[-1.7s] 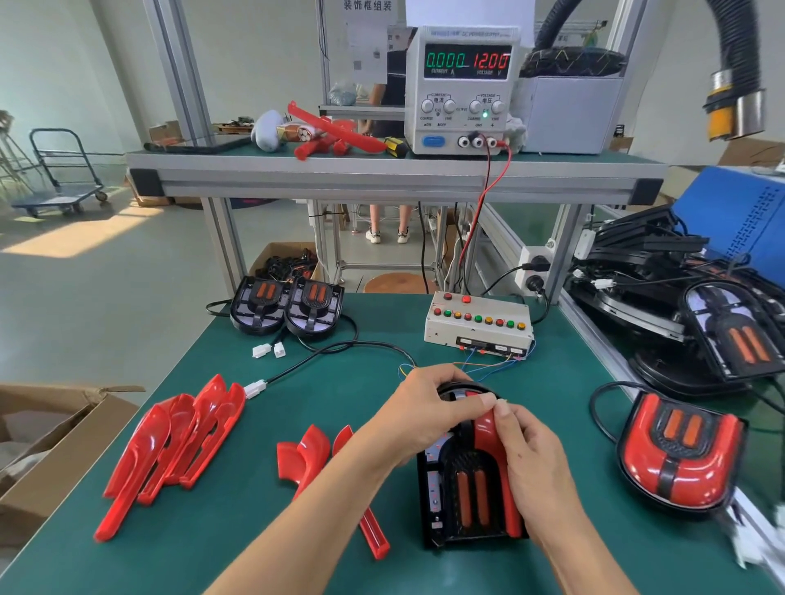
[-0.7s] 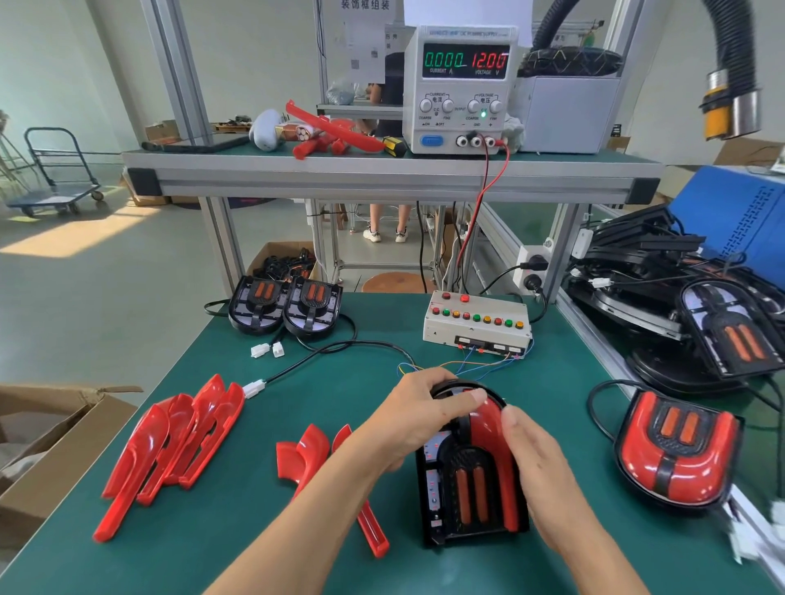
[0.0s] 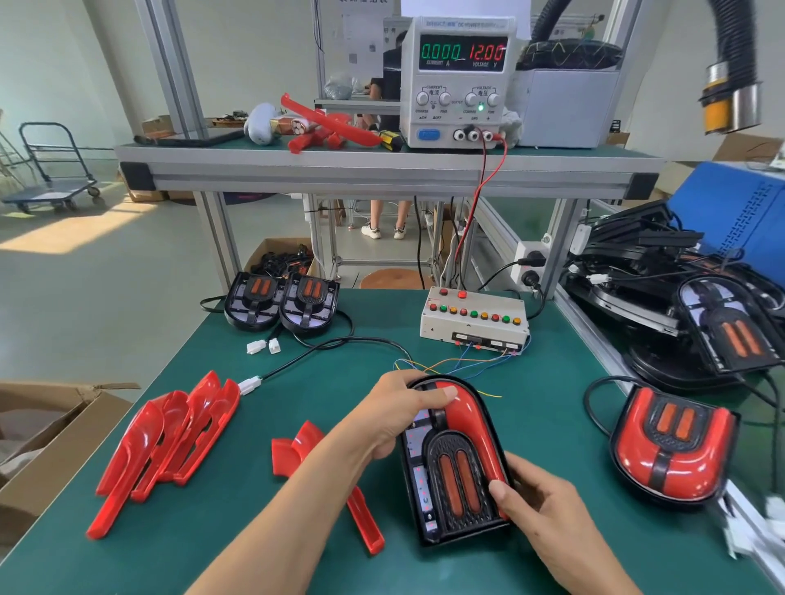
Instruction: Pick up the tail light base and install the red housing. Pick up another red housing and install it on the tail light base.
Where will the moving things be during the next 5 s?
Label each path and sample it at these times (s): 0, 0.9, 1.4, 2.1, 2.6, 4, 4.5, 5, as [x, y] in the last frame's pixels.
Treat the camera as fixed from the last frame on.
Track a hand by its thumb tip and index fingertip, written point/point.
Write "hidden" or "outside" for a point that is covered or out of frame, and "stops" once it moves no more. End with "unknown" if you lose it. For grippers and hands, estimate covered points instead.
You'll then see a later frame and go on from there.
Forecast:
black tail light base: [455, 464] [477, 467] [476, 465] [474, 463] [478, 460] [486, 453] [467, 421] [466, 421]
curved red housing: [480, 439] [494, 437] [494, 436] [494, 436] [499, 434] [511, 426] [489, 392] [486, 393]
curved red housing: [206, 433] [208, 415] [209, 406] [395, 423] [445, 441] [451, 440] [433, 424] [425, 423]
left hand: [455, 395]/[451, 393] [232, 382]/[236, 389] [222, 428]/[202, 423] [401, 416]/[399, 427] [445, 446]/[435, 464] [466, 454]/[424, 416] [452, 438]/[442, 422] [437, 419]/[442, 412]
right hand: [489, 493]/[479, 455] [500, 480]/[503, 460] unknown

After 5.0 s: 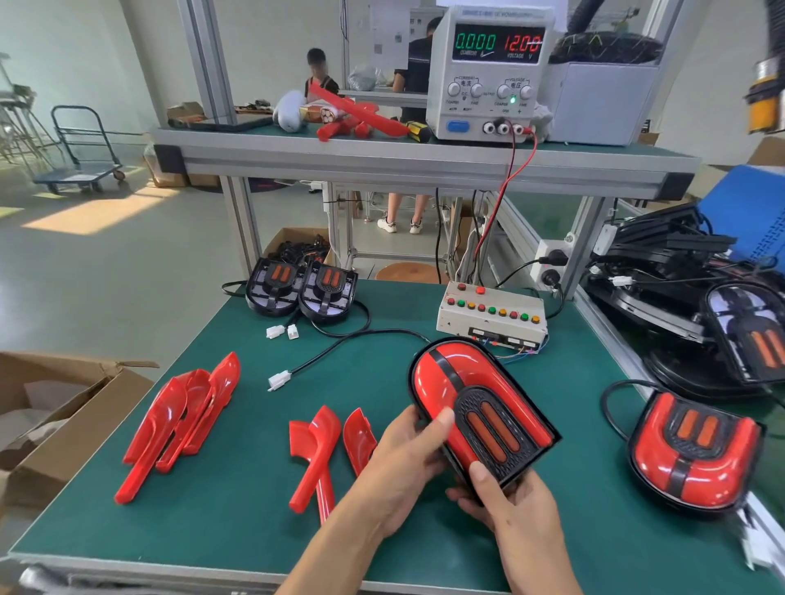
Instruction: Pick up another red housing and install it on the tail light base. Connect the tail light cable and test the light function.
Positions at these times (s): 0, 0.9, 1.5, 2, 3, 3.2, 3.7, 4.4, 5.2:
black tail light base: [482, 415] [485, 415] [481, 417] [469, 435] [488, 445] [485, 446] [506, 460] [564, 491] [565, 471]
curved red housing: [504, 388] [508, 390] [504, 392] [496, 420] [521, 438] [517, 438] [539, 441] [608, 488] [606, 455]
curved red housing: [444, 413] [445, 413] [443, 415] [437, 429] [455, 429] [454, 431] [469, 443] [529, 464] [525, 468]
black tail light cable with white plug: [353, 335] [352, 334] [353, 335] [354, 335] [359, 333] [358, 333] [362, 338] [374, 353] [418, 376]
left hand: [454, 410]/[459, 404] [424, 368]/[458, 377] [433, 372]/[451, 379] [439, 377]/[452, 382] [468, 446]/[464, 430] [464, 455]/[460, 448] [478, 452]/[479, 435] [306, 381]/[301, 372] [444, 407]/[407, 433]
right hand: [470, 474]/[474, 451] [464, 476]/[475, 457] [462, 476]/[473, 456] [518, 399]/[528, 383] [468, 389]/[475, 363] [462, 401]/[472, 372] [492, 425]/[510, 377] [562, 436]/[572, 436] [474, 439]/[468, 388]

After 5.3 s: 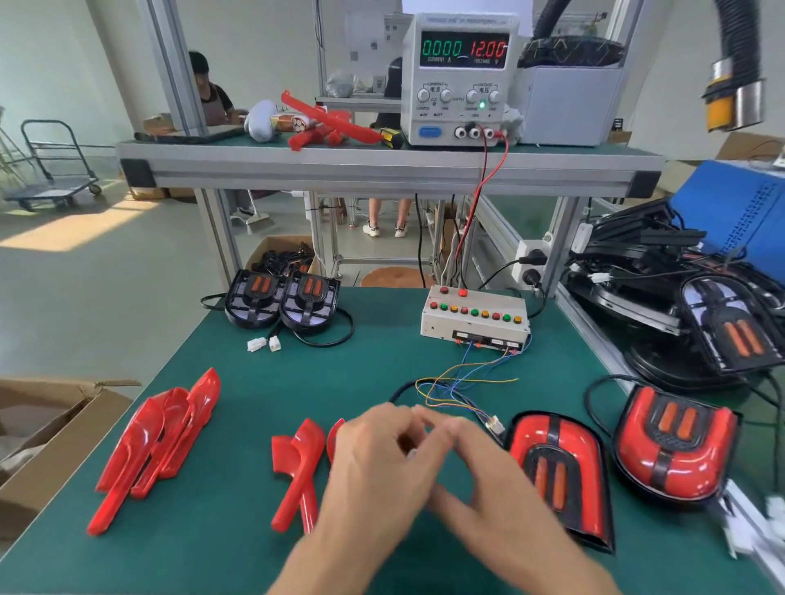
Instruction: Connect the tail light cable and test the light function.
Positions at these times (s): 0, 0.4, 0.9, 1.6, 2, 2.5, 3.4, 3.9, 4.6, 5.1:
black tail light base: [556, 476] [556, 476] [556, 476] [556, 476] [556, 476] [556, 476] [556, 476] [556, 476] [550, 473] [547, 463]
curved red housing: [519, 451] [519, 451] [519, 451] [519, 451] [519, 451] [519, 451] [519, 451] [519, 451] [504, 433] [518, 427]
black tail light cable with white plug: [405, 388] [439, 474] [448, 511] [412, 479] [411, 479] [412, 480] [409, 487] [407, 484] [396, 506] [396, 524]
white test connector with colored wires: [494, 424] [496, 414] [497, 406] [473, 351] [472, 353] [477, 361] [472, 389] [469, 393] [460, 403] [456, 420]
left hand: [457, 422]/[418, 461] [461, 363]/[465, 372] [495, 400]/[490, 398] [463, 350]/[474, 354] [463, 348]/[478, 348] [465, 368]/[486, 364] [467, 392]/[465, 385] [467, 394]/[464, 388] [454, 402]/[456, 394] [446, 415]/[440, 407]
right hand: [420, 482]/[410, 420] [505, 433]/[479, 417] [527, 393]/[512, 399] [487, 375]/[487, 376] [488, 377]/[490, 369] [487, 381]/[491, 376] [479, 405]/[486, 403] [476, 405]/[481, 409] [592, 438]/[602, 438] [586, 460]/[556, 480]

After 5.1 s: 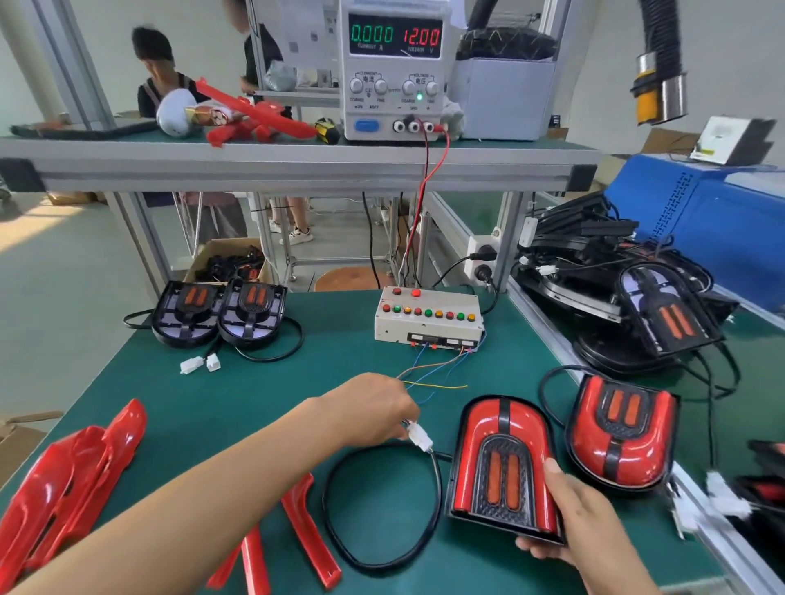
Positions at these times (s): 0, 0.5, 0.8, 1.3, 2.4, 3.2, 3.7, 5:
black tail light base: [505, 467] [477, 424] [479, 419] [479, 419] [481, 418] [484, 416] [483, 416] [514, 416]
curved red housing: [540, 455] [511, 411] [513, 407] [511, 408] [518, 408] [519, 406] [518, 407] [550, 408]
curved red housing: [470, 448] [444, 407] [446, 405] [446, 403] [448, 401] [451, 400] [449, 400] [484, 398]
black tail light cable with white plug: [351, 556] [329, 456] stops
white test connector with colored wires: [413, 429] hidden hidden hidden hidden hidden hidden [458, 429]
left hand: [402, 426]/[396, 417] [403, 351]/[414, 349] [378, 325]/[389, 306] [382, 332]/[392, 307] [383, 329]/[404, 307] [432, 327]/[457, 308] [441, 331]/[463, 311] [434, 332]/[459, 316]
right hand: [543, 459]/[515, 483] [524, 432]/[489, 441] [527, 427]/[497, 443] [527, 428]/[506, 419] [529, 423]/[493, 422] [531, 420]/[491, 427] [529, 422]/[490, 428] [561, 424]/[515, 440]

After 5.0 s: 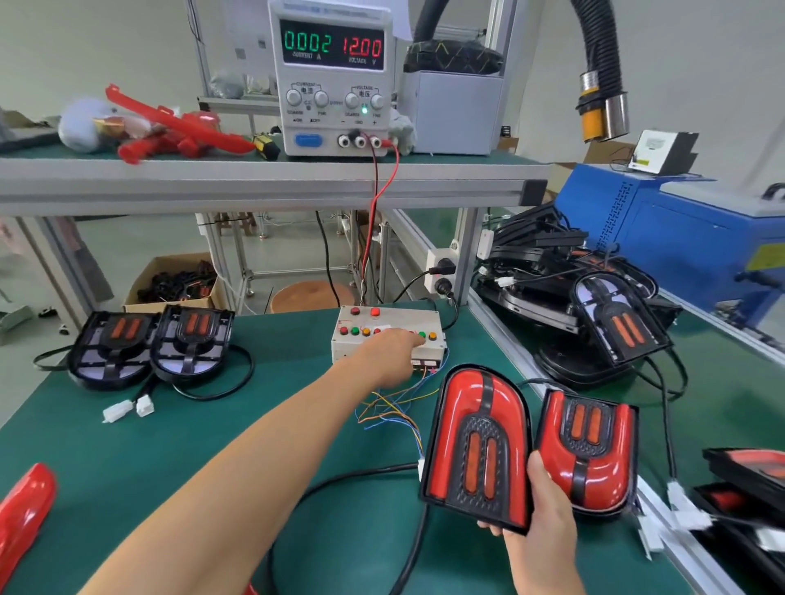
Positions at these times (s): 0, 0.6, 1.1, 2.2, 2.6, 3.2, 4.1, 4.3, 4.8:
black tail light base: [480, 449] [472, 447] [467, 445] [468, 446] [497, 448] [467, 494] [460, 511] stops
curved red housing: [515, 438] [514, 436] [508, 432] [511, 438] [529, 449] [505, 498] hidden hidden [505, 514]
curved red housing: [448, 428] [447, 426] [440, 423] [444, 429] [471, 439] [426, 514] outside stops
black tail light cable with white plug: [307, 493] [307, 493] [307, 493] [307, 493] outside outside outside outside outside
white test connector with colored wires: [422, 466] hidden hidden hidden [438, 486] [394, 449] [398, 431] stops
left hand: [395, 356]/[420, 336] [400, 359]/[421, 329] [398, 357]/[422, 328] [413, 338]/[412, 352] [427, 475]/[423, 481] [400, 435]/[394, 447] [397, 414]/[413, 434] [402, 419]/[415, 448] [393, 421]/[416, 446]
right hand: [527, 454]/[482, 474] [521, 452]/[481, 449] [516, 450]/[478, 446] [517, 452]/[478, 443] [514, 463]/[499, 464] [509, 475]/[479, 521] [394, 443]/[413, 455] [390, 440]/[412, 467] [394, 448]/[425, 481]

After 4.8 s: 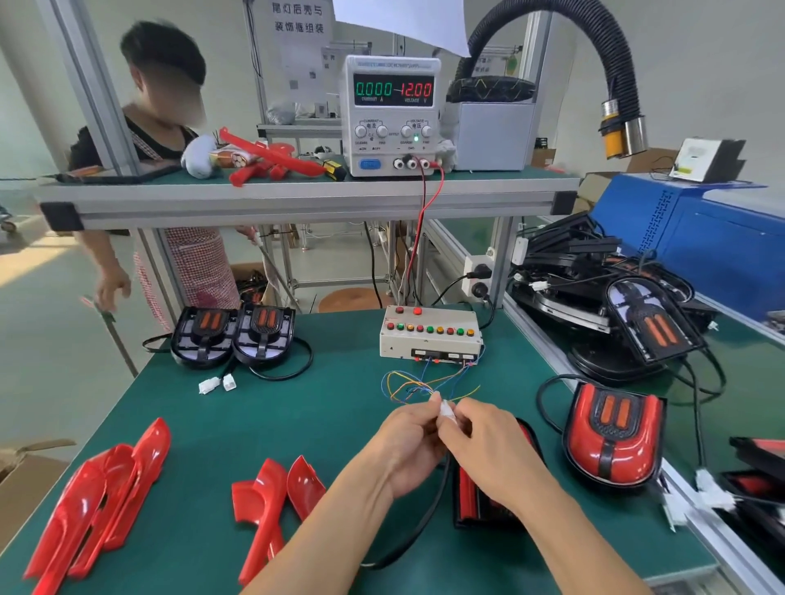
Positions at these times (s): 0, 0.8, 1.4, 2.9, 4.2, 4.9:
black tail light base: [494, 475] [494, 475] [511, 473] [520, 467] [561, 466] [648, 404]
curved red housing: [529, 442] [529, 442] [545, 466] [565, 459] [612, 462] [693, 402]
curved red housing: [466, 488] [466, 488] [486, 461] [510, 446] [553, 434] [638, 384]
black tail light cable with white plug: [407, 541] [419, 588] [347, 495] [415, 440] [578, 375] [687, 358]
white test connector with colored wires: [444, 406] [448, 447] stops
left hand: [438, 395]/[457, 416] [429, 444]/[428, 460] [465, 477]/[462, 505] [475, 473]/[472, 463] [498, 456]/[520, 449] [599, 401]/[611, 399]
right hand: [440, 414]/[466, 441] [560, 483]/[572, 467] [455, 530]/[481, 557] [483, 537]/[455, 537] [606, 526]/[614, 526] [711, 436]/[683, 429]

